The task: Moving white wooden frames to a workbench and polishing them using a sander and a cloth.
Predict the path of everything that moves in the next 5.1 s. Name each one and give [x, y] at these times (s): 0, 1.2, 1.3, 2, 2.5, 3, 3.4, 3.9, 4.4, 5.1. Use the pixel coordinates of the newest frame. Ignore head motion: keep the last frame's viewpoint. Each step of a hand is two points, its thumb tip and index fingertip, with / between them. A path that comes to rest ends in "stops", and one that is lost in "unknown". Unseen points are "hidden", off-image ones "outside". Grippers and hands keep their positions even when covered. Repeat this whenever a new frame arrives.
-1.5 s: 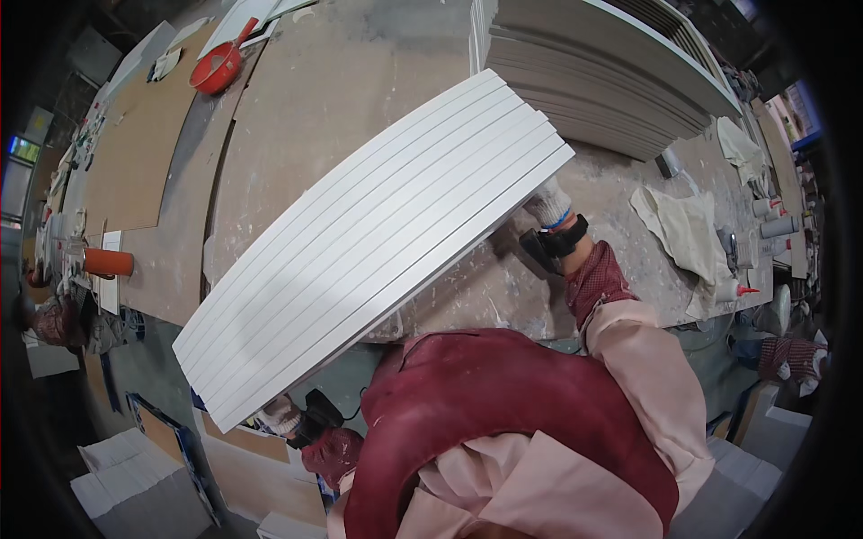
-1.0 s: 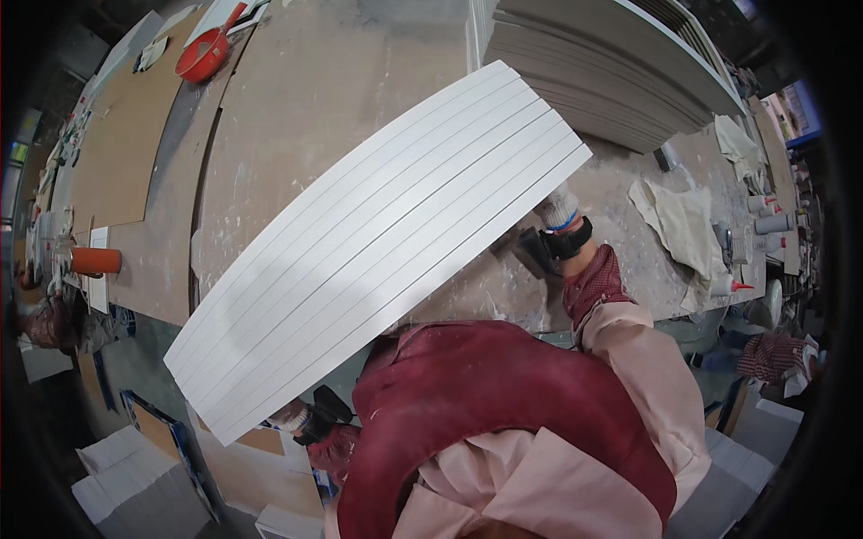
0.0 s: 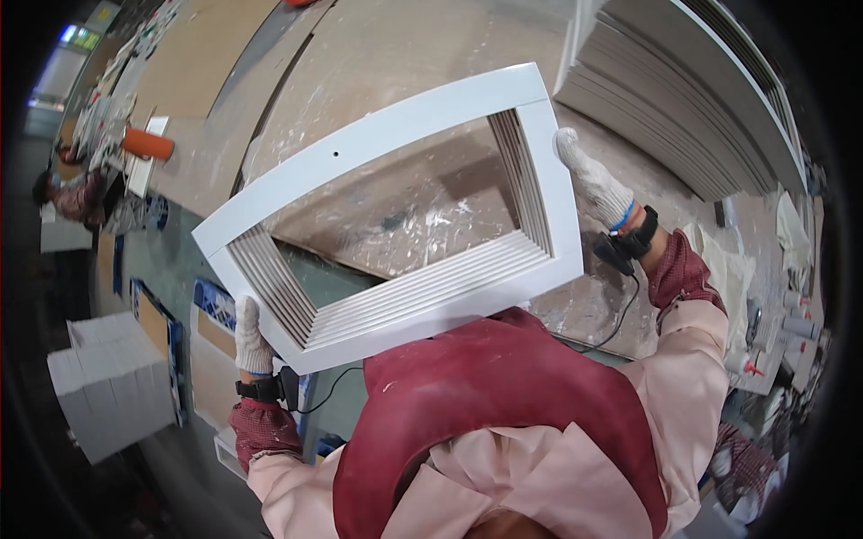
stack of white wooden frames: [391, 222] [336, 455] [350, 475] outside outside outside outside outside outside [371, 537]
left hand: [243, 303]/[257, 284] [331, 525]/[333, 492] outside/[355, 509] outside outside outside outside outside outside outside
right hand: [563, 134]/[522, 145] [376, 267]/[365, 263] [365, 293]/[357, 283] [254, 522]/[280, 522] outside outside [334, 538]/[340, 530] outside/[345, 528] [338, 538]/[338, 523] [358, 530]/[351, 524]

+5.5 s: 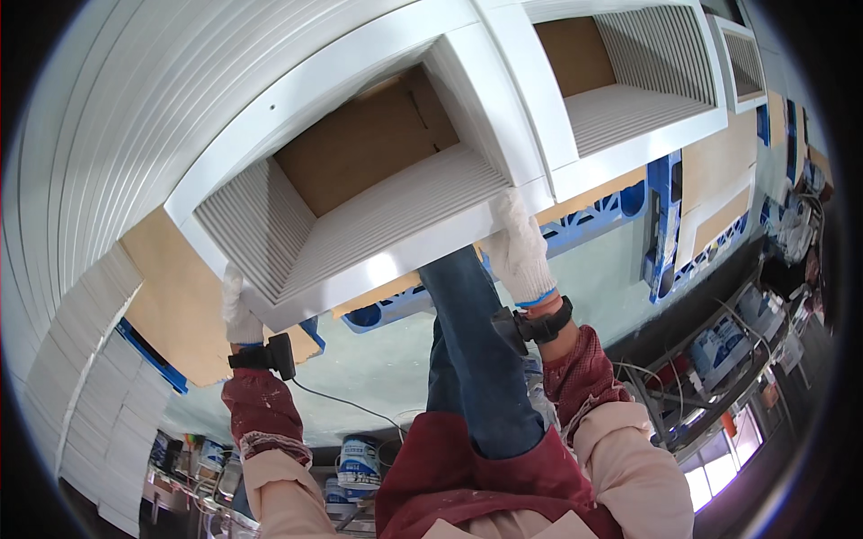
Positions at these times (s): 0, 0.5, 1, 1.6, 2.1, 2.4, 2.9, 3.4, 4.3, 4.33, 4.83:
stack of white wooden frames: [353, 168] [349, 169] [328, 183] [354, 180] [359, 158] [320, 216] [308, 197] [311, 163] [298, 179] [303, 180] [289, 182]
left hand: [230, 272]/[242, 245] [286, 285]/[296, 267] [265, 300]/[268, 266] [276, 270]/[240, 260] [292, 297]/[237, 285] [296, 314]/[269, 290] [262, 282]/[268, 240] [283, 218]/[283, 201] [224, 219]/[216, 191] [227, 223]/[219, 194] [283, 279]/[274, 246]
right hand: [481, 227]/[489, 198] [522, 165]/[491, 160] [490, 201]/[471, 209] [502, 34]/[534, 24] [528, 67]/[543, 45] [411, 271]/[358, 236] [380, 262]/[345, 227] [380, 267]/[357, 235] [393, 280]/[352, 247] [394, 277]/[354, 243] [379, 263]/[342, 226]

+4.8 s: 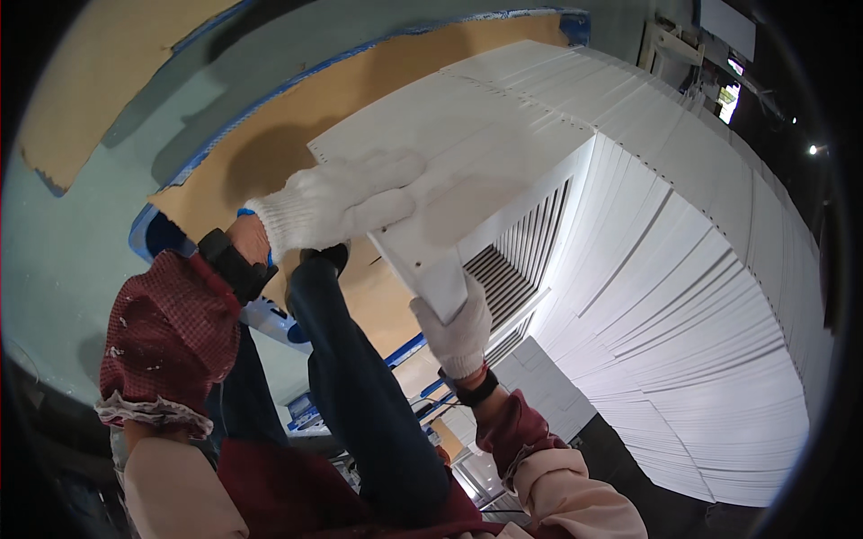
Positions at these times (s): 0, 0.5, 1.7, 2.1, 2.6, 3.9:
stack of white wooden frames: [502, 229] [502, 251] [513, 267] stops
left hand: [402, 210]/[410, 165] [186, 407]/[179, 380] [184, 443]/[197, 430] [185, 433]/[200, 422] [187, 463]/[200, 464] unknown
right hand: [414, 307]/[455, 272] [431, 296]/[477, 257] [781, 338]/[799, 313] [782, 362]/[809, 338] [591, 418]/[612, 386] unknown

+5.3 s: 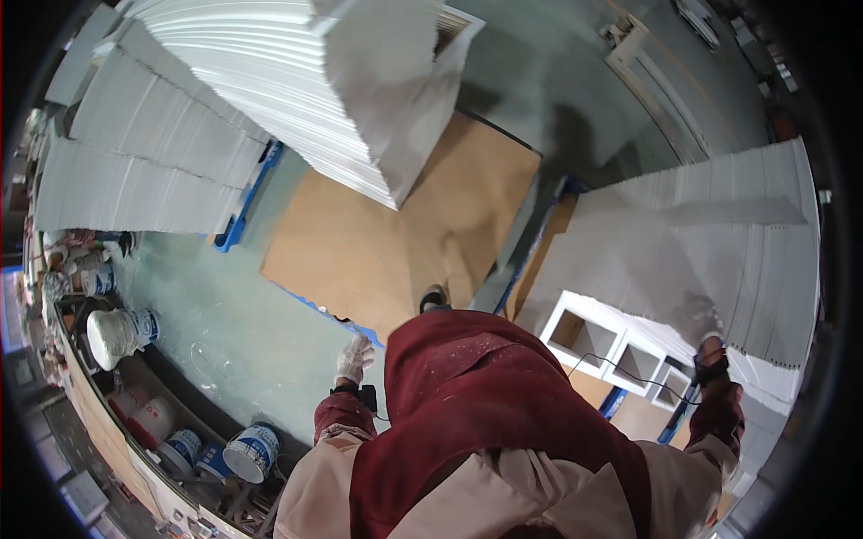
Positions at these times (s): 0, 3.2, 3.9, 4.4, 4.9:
left hand: [358, 337]/[366, 341] outside outside outside outside
right hand: [672, 322]/[685, 296] outside outside outside outside

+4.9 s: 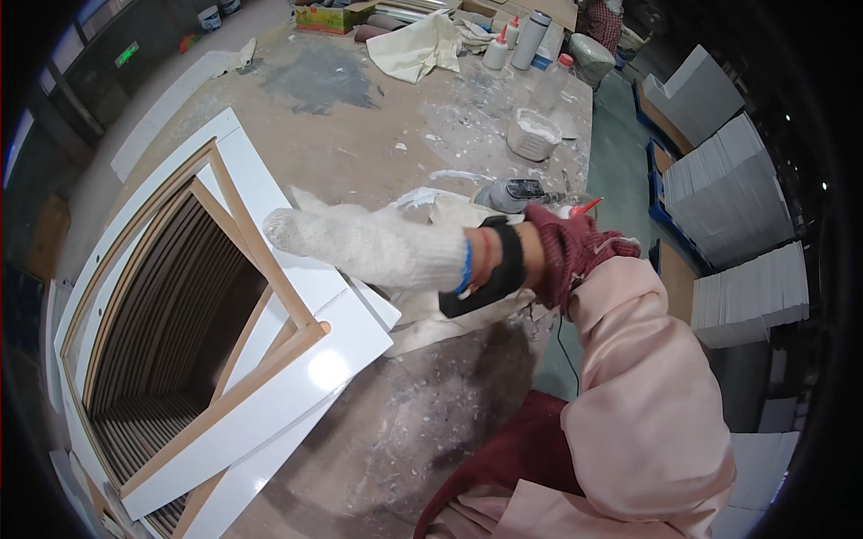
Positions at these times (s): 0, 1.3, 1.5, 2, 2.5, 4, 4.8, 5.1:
stack of white frames with brown inner edges: [202, 344] [461, 503] [459, 482] [441, 459] [433, 450] [439, 469] stops
single white wooden frame: [196, 317] [465, 511] [454, 485] [427, 460] [450, 449] [487, 478] [474, 475] [474, 468]
left hand: [153, 498]/[152, 481] outside outside outside outside outside outside outside
right hand: [272, 225]/[275, 209] [515, 415]/[475, 388] [522, 372]/[489, 366] [501, 348]/[475, 334] [504, 376]/[476, 326] [579, 355]/[549, 348] [563, 335]/[542, 330] [562, 327]/[546, 327]

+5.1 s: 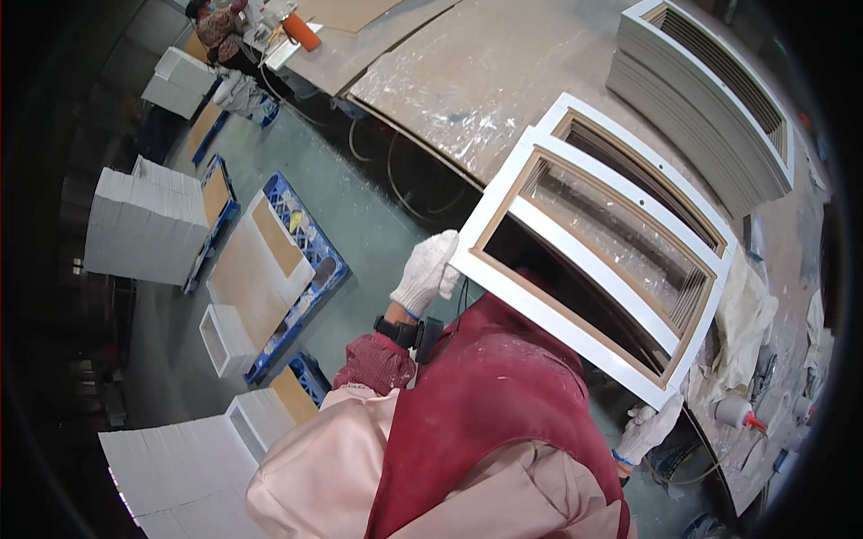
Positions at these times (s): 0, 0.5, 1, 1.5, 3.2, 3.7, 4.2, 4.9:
single white wooden frame: [593, 263] [589, 262] [593, 255] [588, 260] [684, 270] [567, 248] [578, 259] [445, 131]
left hand: [456, 240]/[454, 251] [448, 234]/[459, 241] [450, 240]/[465, 243] [445, 237]/[468, 242] [517, 264]/[535, 264] [459, 278]/[471, 269] [461, 312]/[486, 295] [392, 213]/[410, 192]
right hand: [676, 395]/[670, 384] [684, 398]/[671, 386] [679, 398]/[668, 392] [689, 404]/[673, 395] [669, 357]/[678, 318] [588, 317]/[570, 298] [579, 331]/[566, 306] [590, 330]/[580, 306]

